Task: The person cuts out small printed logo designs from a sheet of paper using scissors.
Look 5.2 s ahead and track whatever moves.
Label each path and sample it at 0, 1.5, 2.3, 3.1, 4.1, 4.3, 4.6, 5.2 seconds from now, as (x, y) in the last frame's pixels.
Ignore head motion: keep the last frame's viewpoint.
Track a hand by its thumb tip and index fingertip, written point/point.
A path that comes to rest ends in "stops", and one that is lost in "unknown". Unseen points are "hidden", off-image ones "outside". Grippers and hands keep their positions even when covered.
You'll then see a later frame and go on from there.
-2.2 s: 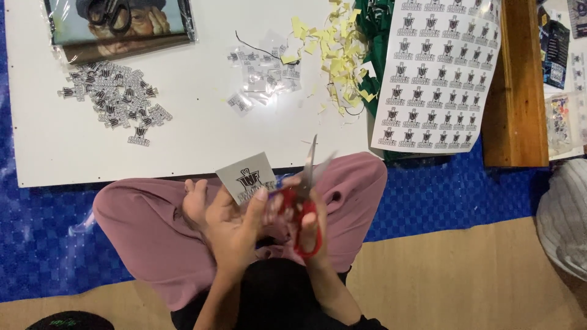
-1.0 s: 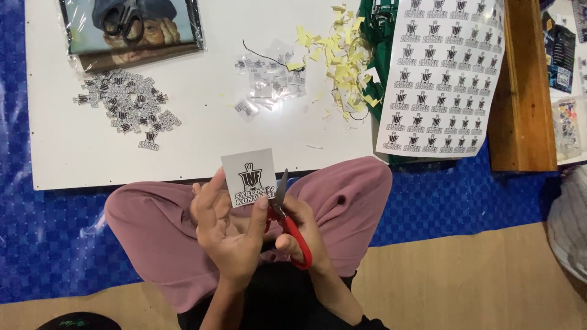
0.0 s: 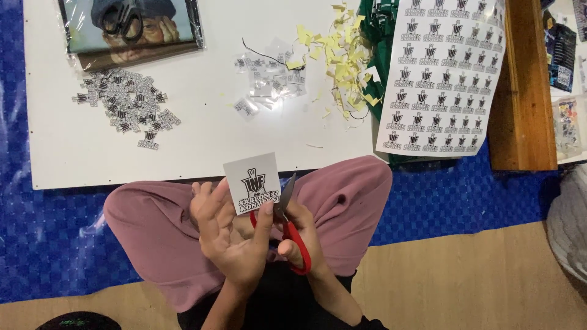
red-handled scissors: (283, 218) (284, 222) (280, 228) (278, 232) stops
square logo sticker with yellow backing: (253, 183) (256, 188) (265, 183) (270, 186) stops
left hand: (268, 207)/(225, 184) (268, 212)/(227, 188) (258, 214)/(226, 194) (260, 215)/(235, 194) (260, 220)/(236, 199) (260, 219)/(237, 199) (260, 219)/(238, 200) (259, 220)/(239, 205)
right hand: (283, 251)/(264, 212) (284, 260)/(263, 221) (283, 267)/(267, 236) (288, 274)/(262, 238) (293, 276)/(264, 242) (294, 277)/(262, 241) (295, 278)/(262, 240) (292, 278)/(268, 243)

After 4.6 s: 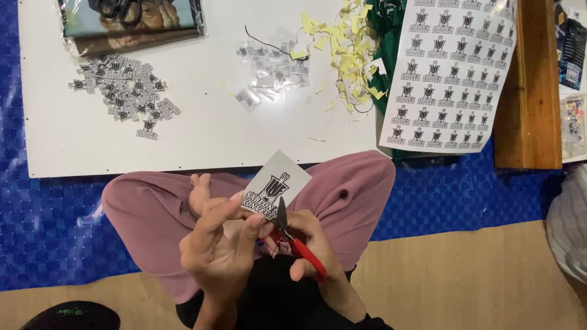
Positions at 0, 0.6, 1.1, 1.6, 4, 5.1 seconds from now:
red-handled scissors: (284, 234) (284, 233) (282, 236) (282, 235) (295, 231) (315, 193)
square logo sticker with yellow backing: (275, 185) (275, 187) (274, 188) (275, 187) (207, 238) (207, 238)
left hand: (264, 218)/(242, 199) (263, 219)/(243, 203) (261, 219)/(243, 198) (263, 218)/(244, 199) (283, 317)/(271, 295) (336, 297)/(342, 309)
right hand: (300, 280)/(265, 239) (297, 279)/(271, 242) (293, 285)/(271, 246) (291, 285)/(269, 242) (306, 277)/(277, 234) (314, 221)/(296, 192)

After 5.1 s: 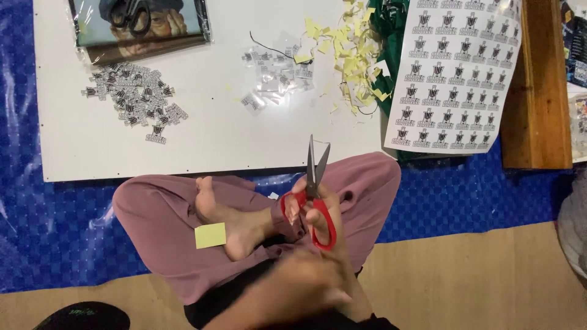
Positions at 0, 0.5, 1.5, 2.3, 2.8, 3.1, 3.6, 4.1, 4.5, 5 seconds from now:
red-handled scissors: (312, 192) (300, 181) (324, 147) (295, 213) (300, 224) (299, 224) (301, 225) (297, 224) stops
square logo sticker with yellow backing: (210, 236) (216, 218) (285, 170) (259, 188) (267, 201) (266, 201) (270, 205) (263, 211) stops
left hand: (336, 298)/(342, 310) (207, 223)/(206, 220) (289, 189)/(278, 191) (263, 204)/(255, 188) (270, 216)/(261, 203) (270, 214)/(261, 209) (274, 221)/(269, 206) (274, 221)/(270, 217) stops
right hand: (310, 220)/(294, 192) (290, 195)/(283, 177) (292, 167)/(301, 140) (306, 261)/(270, 213) (319, 274)/(276, 223) (326, 278)/(276, 227) (331, 279)/(276, 227) (311, 274)/(274, 226) (307, 272)/(276, 220) (304, 270)/(277, 219)

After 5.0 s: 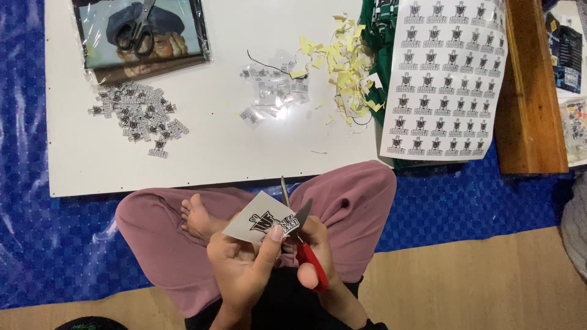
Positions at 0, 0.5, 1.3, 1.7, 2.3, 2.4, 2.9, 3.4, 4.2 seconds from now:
red-handled scissors: (297, 237) (296, 237) (296, 237) (296, 235) (291, 214) (286, 194) (282, 190) (286, 194) (285, 196)
square logo sticker with yellow backing: (261, 219) (260, 220) (259, 222) (260, 220) (261, 184) (263, 161) (259, 158) (264, 164) (262, 169)
left hand: (277, 234)/(274, 227) (275, 235)/(273, 230) (275, 237)/(271, 233) (276, 236)/(271, 227) (267, 201)/(267, 192) (264, 176)/(261, 175) (260, 167)/(236, 149) (266, 175)/(238, 157) (269, 178)/(237, 166)
right hand: (307, 279)/(281, 231) (308, 284)/(274, 234) (307, 278)/(280, 236) (294, 260)/(276, 234) (274, 220)/(270, 217) (282, 226)/(268, 200) (289, 215)/(268, 194) (295, 227)/(269, 182) (294, 230)/(267, 187)

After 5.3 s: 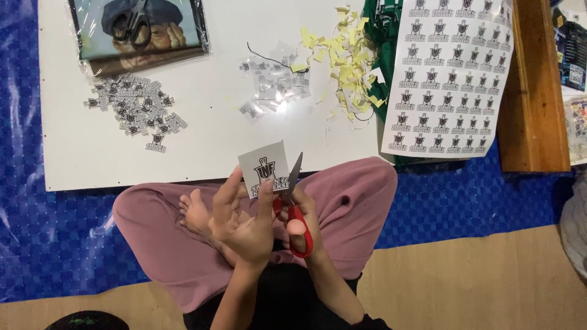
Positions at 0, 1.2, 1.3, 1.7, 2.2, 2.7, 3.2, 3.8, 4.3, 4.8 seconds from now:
red-handled scissors: (288, 198) (287, 203) (288, 204) (278, 209) (280, 210) (285, 212) (284, 214) (287, 215) (286, 216) (289, 194)
square logo sticker with yellow backing: (264, 170) (263, 173) (263, 173) (255, 174) (262, 176) (268, 180) (267, 181) (270, 184) (268, 184) (282, 149)
left hand: (270, 181)/(235, 167) (266, 185)/(230, 172) (265, 184)/(232, 171) (248, 185)/(205, 154) (268, 187)/(269, 185) (272, 191)/(273, 200) (273, 192)/(275, 198) (276, 194)/(276, 201) (273, 195)/(274, 199) (279, 180)/(238, 153)
right hand: (299, 230)/(273, 191) (296, 235)/(270, 196) (296, 235)/(270, 200) (280, 243)/(259, 212) (295, 241)/(263, 195) (297, 247)/(270, 195) (296, 249)/(268, 199) (299, 254)/(271, 209) (297, 245)/(277, 204) (299, 226)/(271, 196)

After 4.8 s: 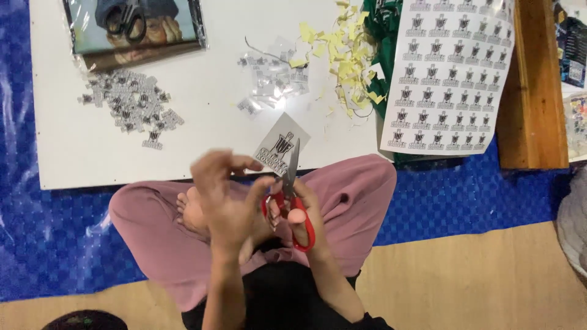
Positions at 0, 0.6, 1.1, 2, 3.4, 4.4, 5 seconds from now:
red-handled scissors: (289, 190) (282, 201) (284, 205) (289, 204) (287, 211) (285, 219) (285, 221)
square logo sticker with yellow backing: (282, 145) (280, 155) (282, 157) (281, 161) (288, 165) (285, 175) (285, 178)
left hand: (279, 176)/(237, 148) (277, 178)/(273, 175) (279, 192)/(272, 178) (285, 193)/(279, 184) (278, 193)/(263, 179) (276, 206)/(266, 208) (275, 207)/(265, 210)
right hand: (298, 223)/(270, 192) (294, 244)/(266, 192) (275, 232)/(269, 197) (282, 217)/(270, 198) (288, 242)/(268, 207) (279, 215)/(273, 223) (279, 215)/(270, 217)

